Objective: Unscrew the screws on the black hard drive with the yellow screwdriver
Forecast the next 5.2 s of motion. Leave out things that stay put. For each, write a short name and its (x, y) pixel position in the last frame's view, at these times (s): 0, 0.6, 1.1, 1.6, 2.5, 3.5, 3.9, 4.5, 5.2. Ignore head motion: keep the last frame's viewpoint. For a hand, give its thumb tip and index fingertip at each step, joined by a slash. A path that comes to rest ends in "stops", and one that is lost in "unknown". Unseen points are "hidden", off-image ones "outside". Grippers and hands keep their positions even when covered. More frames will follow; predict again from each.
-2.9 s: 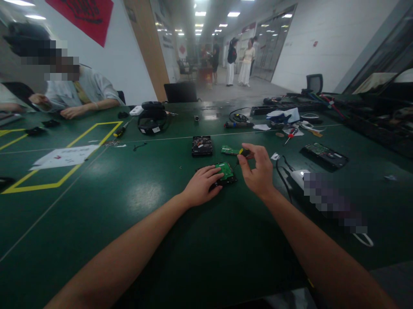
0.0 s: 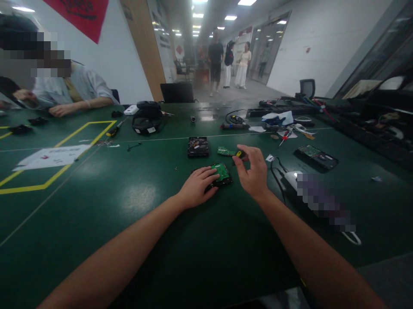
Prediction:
left hand: (216, 188)/(221, 176) (216, 188)/(221, 176) (216, 188)/(221, 176) (215, 188)/(221, 176) (216, 188)/(221, 176) (216, 188)/(221, 176) (216, 188)/(220, 174) (218, 189)/(219, 173) (179, 167)/(175, 166)
right hand: (237, 157)/(237, 146) (239, 158)/(236, 146) (238, 159)/(238, 146) (236, 160)/(239, 144) (236, 160)/(239, 145) (237, 160)/(240, 145) (238, 159)/(243, 144) (232, 160)/(233, 149) (232, 161)/(234, 159)

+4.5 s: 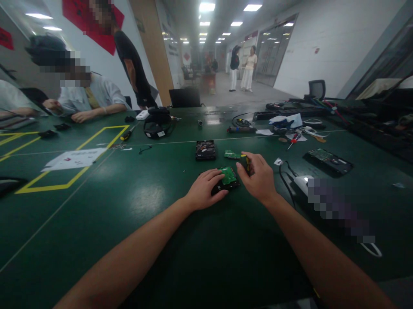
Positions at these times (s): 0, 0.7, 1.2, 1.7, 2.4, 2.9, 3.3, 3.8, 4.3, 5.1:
yellow and black screwdriver: (247, 163) (249, 164) (253, 179) (289, 189) (301, 183) (244, 195) (240, 187) (241, 188) (247, 186) (259, 185)
left hand: (225, 192)/(226, 176) (187, 170)/(183, 169) (184, 170)/(183, 170) (182, 172)/(183, 170) (181, 171)/(184, 167) (198, 165)/(199, 162) (220, 173)/(219, 171) (224, 175)/(221, 175) (222, 174)/(218, 171) (222, 198)/(219, 170)
right hand: (239, 163)/(241, 153) (239, 165)/(241, 163) (245, 172)/(244, 167) (287, 176)/(289, 173) (296, 170)/(298, 174) (226, 177)/(229, 179) (220, 182)/(222, 175) (221, 180)/(222, 179) (227, 173)/(230, 173) (242, 167)/(245, 168)

